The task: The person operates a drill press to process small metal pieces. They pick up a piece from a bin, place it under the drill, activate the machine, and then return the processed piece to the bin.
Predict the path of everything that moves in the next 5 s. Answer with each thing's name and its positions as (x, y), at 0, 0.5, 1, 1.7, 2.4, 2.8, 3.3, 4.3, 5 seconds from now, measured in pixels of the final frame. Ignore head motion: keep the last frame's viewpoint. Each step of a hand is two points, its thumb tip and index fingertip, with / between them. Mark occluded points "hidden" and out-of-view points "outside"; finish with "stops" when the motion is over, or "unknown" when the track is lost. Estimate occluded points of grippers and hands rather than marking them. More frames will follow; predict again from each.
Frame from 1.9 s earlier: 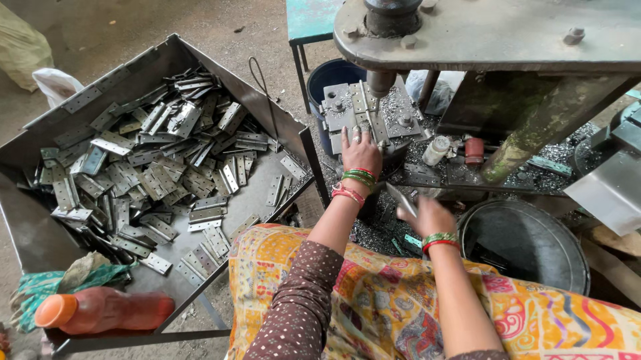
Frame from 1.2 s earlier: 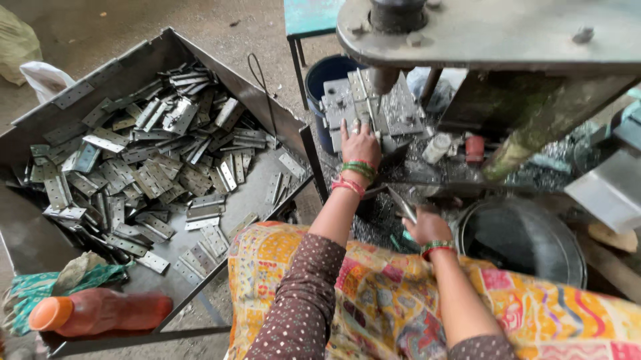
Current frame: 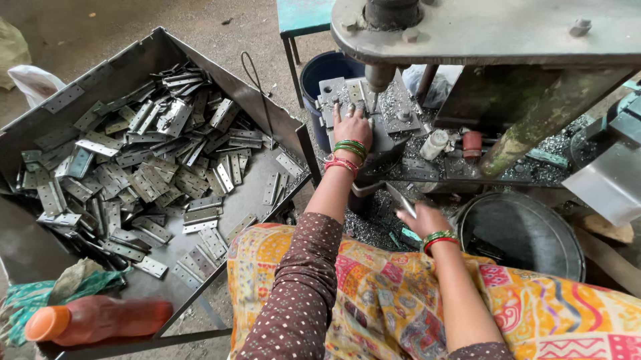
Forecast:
drill press lever handle: (402, 200) (404, 191) (409, 193) (398, 192) (401, 192) (401, 196) (399, 196) (413, 184) (417, 182)
steel hinge: (358, 97) (387, 153) (355, 122) (368, 119) (371, 120) (364, 104) (360, 98) (369, 93) (369, 93)
steel hinge: hidden hidden hidden hidden hidden hidden hidden (202, 211) (195, 198)
left hand: (366, 120)/(363, 123) (379, 159)/(377, 148) (363, 136)/(351, 119) (371, 138)/(366, 136) (373, 139)/(370, 139) (370, 131)/(367, 131) (366, 131)/(363, 133) (217, 198)/(202, 188) (212, 205)/(195, 190)
right hand: (398, 210)/(416, 214) (418, 175)/(431, 174) (418, 176)/(430, 176) (395, 209)/(414, 207) (403, 209)/(418, 204) (401, 216)/(415, 212) (398, 220)/(414, 217) (427, 181)/(438, 178) (431, 182)/(445, 180)

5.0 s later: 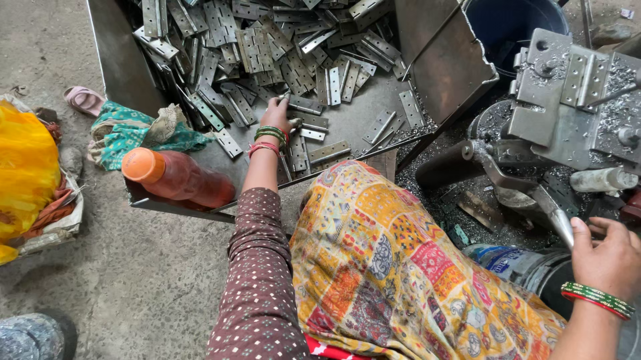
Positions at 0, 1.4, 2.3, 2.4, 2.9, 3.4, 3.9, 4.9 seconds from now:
drill press lever handle: (556, 218) (552, 226) (559, 225) (557, 224) (548, 219) (516, 226) stops
steel hinge: (283, 106) (327, 121) (537, 137) (546, 140) (568, 134) (566, 136) (566, 119) (569, 88)
left hand: (296, 122)/(287, 98) (325, 131)/(331, 122) (518, 123)/(533, 95) (540, 142)/(532, 107) (564, 159)/(547, 137) (555, 159)/(546, 140) (551, 150)/(541, 137) (559, 124)/(538, 127)
right hand: (579, 229)/(596, 235) (571, 230)/(584, 234) (577, 228)/(586, 229) (574, 228)/(582, 229) (559, 229)/(569, 233) (508, 242)/(526, 245) (512, 241)/(528, 245) (512, 241)/(524, 248)

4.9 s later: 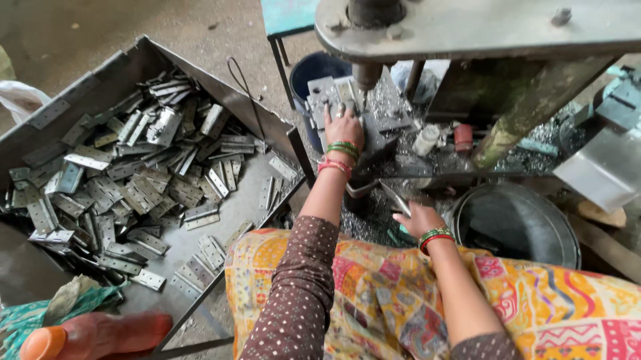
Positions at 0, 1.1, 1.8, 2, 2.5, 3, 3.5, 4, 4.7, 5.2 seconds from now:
drill press lever handle: (396, 200) (400, 190) (394, 200) (395, 187) (394, 186) (394, 188) (406, 198) (401, 183) (401, 189) (397, 189)
steel hinge: (349, 97) (347, 129) (360, 122) (358, 114) (351, 105) (353, 97) (351, 103) stops
steel hinge: hidden hidden hidden hidden hidden hidden hidden (220, 175) (292, 123) (366, 140)
left hand: (361, 120)/(356, 127) (360, 146)/(340, 133) (362, 143)/(359, 135) (362, 136)/(359, 135) (360, 123)/(353, 124) (365, 124)/(357, 130) (331, 150)/(330, 141) (229, 185)/(222, 180) (300, 149)/(296, 136) (378, 157)/(363, 145)
right hand: (395, 213)/(411, 212) (409, 177)/(422, 177) (390, 216)/(408, 213) (393, 207)/(412, 207) (395, 205)/(409, 203) (396, 208)/(412, 202) (399, 209)/(415, 205) (409, 189)/(425, 187) (402, 194)/(416, 192) (396, 195)/(414, 195)

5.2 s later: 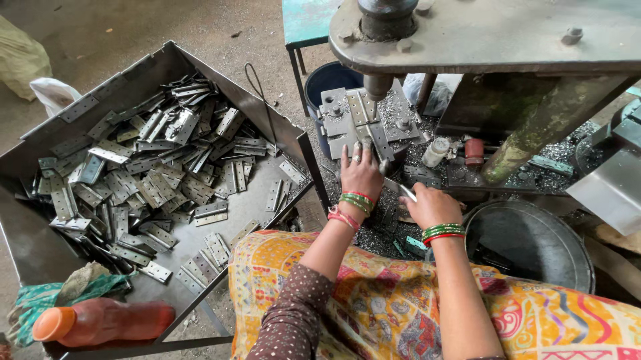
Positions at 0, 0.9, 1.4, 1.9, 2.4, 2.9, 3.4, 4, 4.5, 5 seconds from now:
drill press lever handle: (403, 191) (405, 198) (406, 198) (405, 195) (405, 192) (407, 196) (406, 199) (402, 205) (406, 209) (404, 212)
steel hinge: (363, 107) (361, 94) (360, 89) hidden hidden hidden hidden hidden hidden hidden
steel hinge: (374, 142) (369, 124) (366, 113) (363, 104) (370, 122) (369, 129) (354, 135) (371, 125) (374, 122) (368, 116)
left hand: (385, 159)/(371, 147) (378, 140)/(371, 142) (368, 133)/(366, 135) (372, 129)/(367, 137) (379, 140)/(373, 144) (373, 137)/(368, 133) (364, 151)/(346, 132) (375, 151)/(369, 150) (373, 138)/(370, 139) (369, 136)/(367, 136)
right hand: (401, 197)/(419, 197) (405, 215)/(422, 217) (406, 216)/(424, 217) (407, 215)/(423, 214) (414, 189)/(428, 191) (419, 182)/(435, 181) (418, 183)/(430, 185) (400, 221)/(418, 221) (405, 225)/(422, 215) (405, 225)/(419, 215)

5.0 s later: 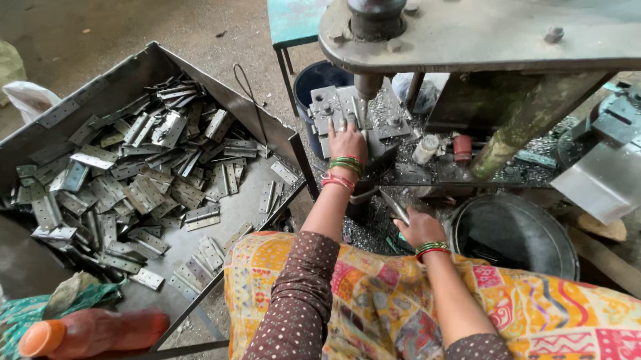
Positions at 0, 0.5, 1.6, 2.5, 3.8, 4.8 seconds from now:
drill press lever handle: (395, 206) (395, 204) (403, 187) (398, 188) (396, 205) (402, 192)
steel hinge: (356, 112) (347, 101) (352, 101) (352, 101) hidden hidden
steel hinge: hidden hidden (237, 171) (363, 137) (357, 111) (357, 111)
left hand: (357, 131)/(355, 132) (361, 123)/(357, 128) (236, 176)/(225, 164) (379, 152)/(361, 142) (358, 131)/(356, 132) (367, 159)/(363, 149)
right hand: (396, 219)/(410, 208) (396, 215)/(414, 215) (412, 180)/(426, 184) (400, 188)/(411, 187) (396, 221)/(409, 216) (409, 175)/(421, 175)

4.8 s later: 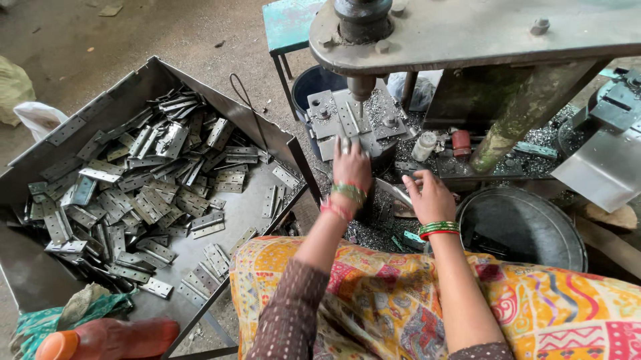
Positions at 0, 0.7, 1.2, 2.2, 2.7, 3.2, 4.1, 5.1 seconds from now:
steel hinge: (353, 117) (374, 158) (355, 145) (356, 131) (357, 124) (352, 117) (350, 97) (351, 105)
left hand: (364, 163)/(361, 154) (375, 170)/(369, 161) (347, 141)/(345, 136) (362, 144)/(354, 141) (367, 138)/(356, 138) (357, 140)/(355, 143) (350, 127)/(350, 123) (238, 169)/(235, 169)
right hand: (406, 179)/(418, 178) (418, 174)/(426, 175) (421, 172)/(429, 175) (399, 194)/(414, 195) (396, 207)/(413, 205) (396, 210)/(413, 208) (396, 215)/(413, 210) (415, 181)/(426, 183)

